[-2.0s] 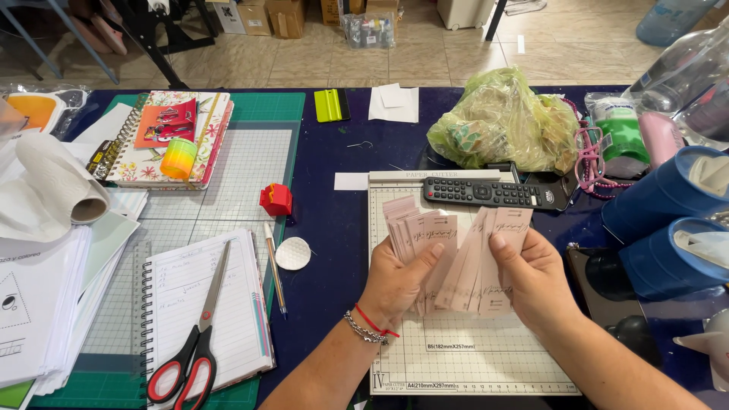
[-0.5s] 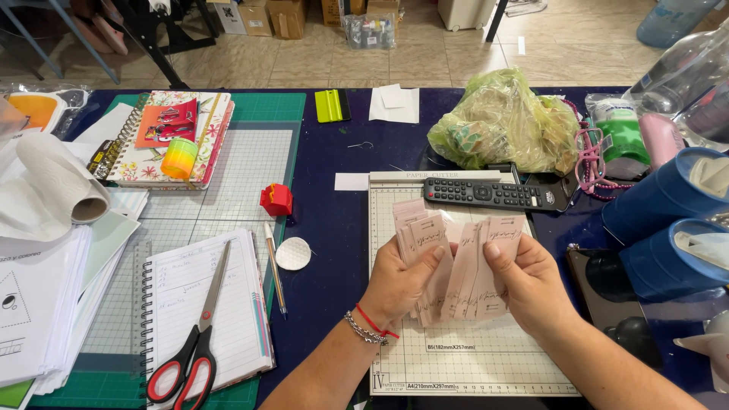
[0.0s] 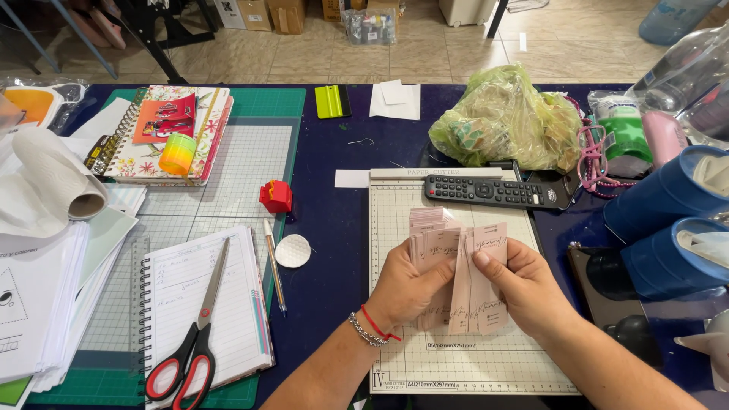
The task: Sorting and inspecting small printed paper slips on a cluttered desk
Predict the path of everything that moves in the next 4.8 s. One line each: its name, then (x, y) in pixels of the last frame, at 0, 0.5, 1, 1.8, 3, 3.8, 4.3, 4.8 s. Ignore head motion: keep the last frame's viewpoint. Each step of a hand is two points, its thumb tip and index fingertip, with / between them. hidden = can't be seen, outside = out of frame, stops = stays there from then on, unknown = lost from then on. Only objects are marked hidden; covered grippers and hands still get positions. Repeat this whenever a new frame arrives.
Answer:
stack of pink printed slips: (433, 260) (420, 251) (426, 250) (432, 250) (428, 256) (429, 259) (431, 259) (438, 258)
fanned bunch of pink printed slips: (478, 279) (480, 272) (479, 273) (486, 264) (485, 269) (478, 276) (483, 275) (488, 271)
left hand: (463, 257)/(459, 245) (460, 257)/(442, 234) (449, 253)/(445, 233) (442, 254)/(447, 234) (446, 254)/(452, 237) (449, 253)/(447, 230) (446, 253)/(444, 232) (445, 260)/(449, 235)
right hand: (475, 251)/(475, 258) (485, 250)/(490, 261) (479, 252)/(485, 259) (497, 237)/(500, 245) (486, 236)/(487, 244) (469, 247)/(474, 252) (481, 250)/(489, 258) (489, 239)/(492, 245)

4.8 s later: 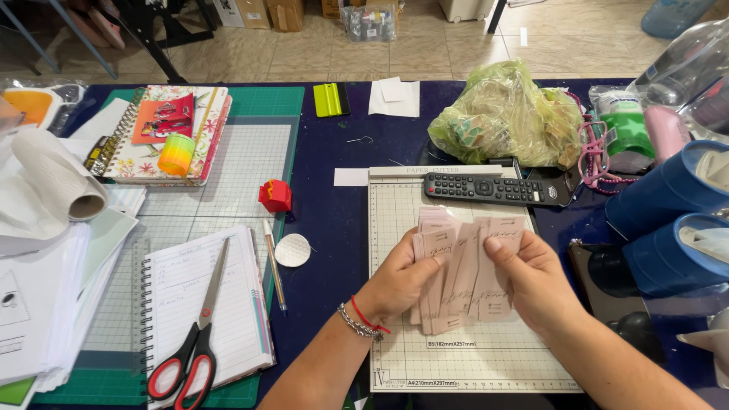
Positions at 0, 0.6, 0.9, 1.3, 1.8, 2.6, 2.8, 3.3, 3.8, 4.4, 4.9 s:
fanned bunch of pink printed slips: (485, 269) (479, 280) (476, 285) (480, 280) (478, 276) (478, 272) (474, 279) (476, 277) (479, 273) (475, 281) (473, 281)
left hand: (442, 259)/(446, 233) (454, 254)/(444, 230) (460, 263)/(450, 231) (461, 264)/(450, 231) (451, 257)/(449, 231) (443, 251)/(441, 228) (451, 259)/(448, 236) (448, 257)/(451, 232) (435, 251)/(434, 225) (446, 261)/(448, 232) (447, 257)/(441, 233)
right hand: (486, 237)/(489, 243) (466, 255)/(463, 256) (468, 263)/(456, 258) (474, 254)/(465, 253) (479, 254)/(467, 247) (484, 246)/(481, 250) (476, 258)/(464, 248) (480, 249)/(477, 249) (485, 239)/(488, 242) (477, 255)/(470, 253) (476, 260)/(467, 251)

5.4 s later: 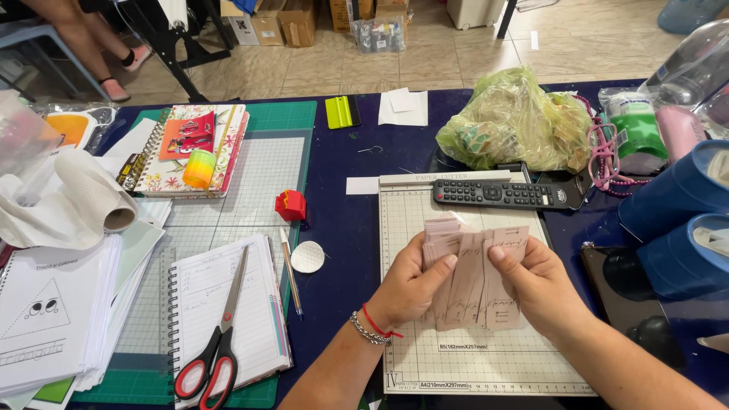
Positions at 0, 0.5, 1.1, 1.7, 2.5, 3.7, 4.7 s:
stack of pink printed slips: (443, 262) (442, 269) (436, 265) (436, 262) (424, 251) (444, 244) (433, 250)
left hand: (452, 258)/(456, 235) (462, 266)/(459, 243) (455, 261)/(453, 240) (447, 258)/(453, 232) (426, 234)/(438, 220) (474, 267)/(465, 251) (456, 285)/(450, 262)
right hand: (496, 251)/(504, 263) (484, 266)/(474, 255) (487, 261)/(476, 249) (498, 246)/(499, 251) (480, 269)/(472, 256) (494, 249)/(500, 246) (487, 263)/(474, 248)

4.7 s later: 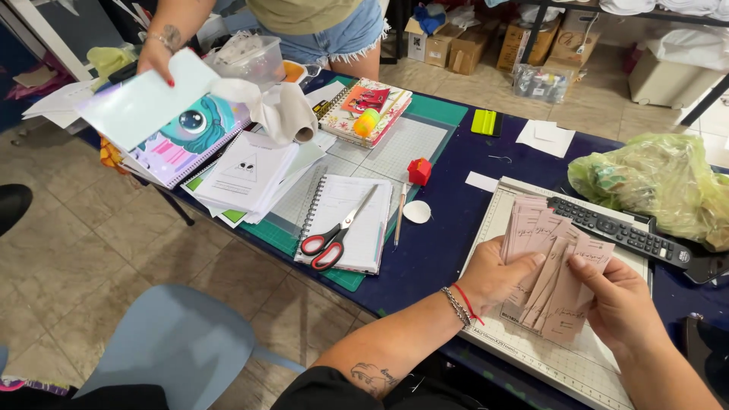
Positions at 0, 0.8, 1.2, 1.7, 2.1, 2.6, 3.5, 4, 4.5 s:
stack of pink printed slips: (529, 241) (514, 239) (528, 248) (502, 269) (486, 294) stops
fanned bunch of pink printed slips: (566, 282) (562, 282) (561, 294) (579, 277) (585, 277) (584, 284) stops
stack of white worksheets with triangle drawing: (247, 170) (247, 170) (247, 170) (247, 170) (247, 170) (265, 175) (249, 164) (244, 171) (244, 171)
left hand: (543, 258)/(544, 243) (533, 259)/(531, 250) (548, 276)/(545, 259) (501, 277)/(488, 276) (436, 239)/(439, 227) (273, 210)/(257, 189) (256, 183)/(238, 176) (317, 163)/(305, 159) (320, 157)/(310, 156)
right hand: (576, 261)/(569, 249) (581, 263)/(571, 252) (570, 268)/(564, 261) (600, 257)/(595, 248) (603, 255)/(598, 246) (611, 255)/(618, 279) (605, 262)/(605, 263) (599, 258)/(600, 254) (602, 263)/(605, 261)

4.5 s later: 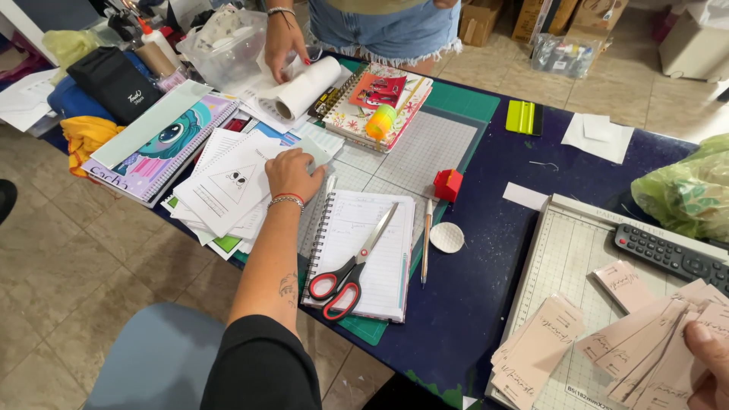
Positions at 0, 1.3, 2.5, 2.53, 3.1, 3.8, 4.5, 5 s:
stack of pink printed slips: (535, 351) (535, 351) (535, 351) (535, 351) (535, 351) (496, 328) (617, 275) (628, 285)
fanned bunch of pink printed slips: (658, 345) (656, 346) (654, 343) (657, 343) (699, 342) outside (686, 356) (661, 353)
left hand: (324, 167)/(313, 166) (314, 168)/(316, 177) (314, 144)/(316, 144) (319, 146)/(320, 146) (583, 304)/(580, 292) (537, 362)/(512, 327) (648, 295)/(640, 281) (665, 333)/(656, 296)
right hand: (689, 322)/(686, 311) (689, 321)/(680, 292) (681, 322)/(721, 375) (687, 322)/(710, 357) outside outside (723, 338)/(701, 319) (686, 334)/(674, 316)

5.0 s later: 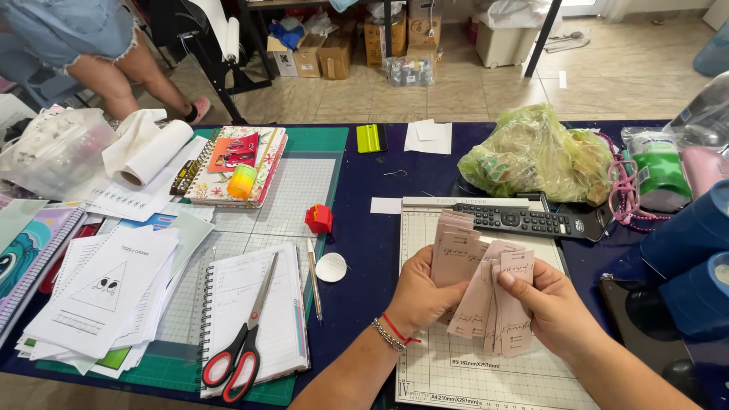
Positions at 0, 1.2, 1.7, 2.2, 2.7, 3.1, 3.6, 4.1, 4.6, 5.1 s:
left hand: (479, 285)/(469, 258) (477, 288)/(469, 258) (469, 281)/(464, 262) (454, 268)/(465, 256) (463, 274)/(457, 257) (467, 279)/(458, 256) (461, 271)/(457, 257) (452, 262)/(461, 258) (472, 283)/(463, 263) (463, 271)/(460, 260)
right hand: (506, 277)/(497, 265) (503, 276)/(494, 269) (502, 280)/(492, 269) (508, 268)/(498, 256) (509, 271)/(498, 258) (509, 270)/(504, 255) (510, 274)/(502, 256) (515, 264)/(506, 245) (508, 271)/(498, 251) (511, 272)/(501, 253)

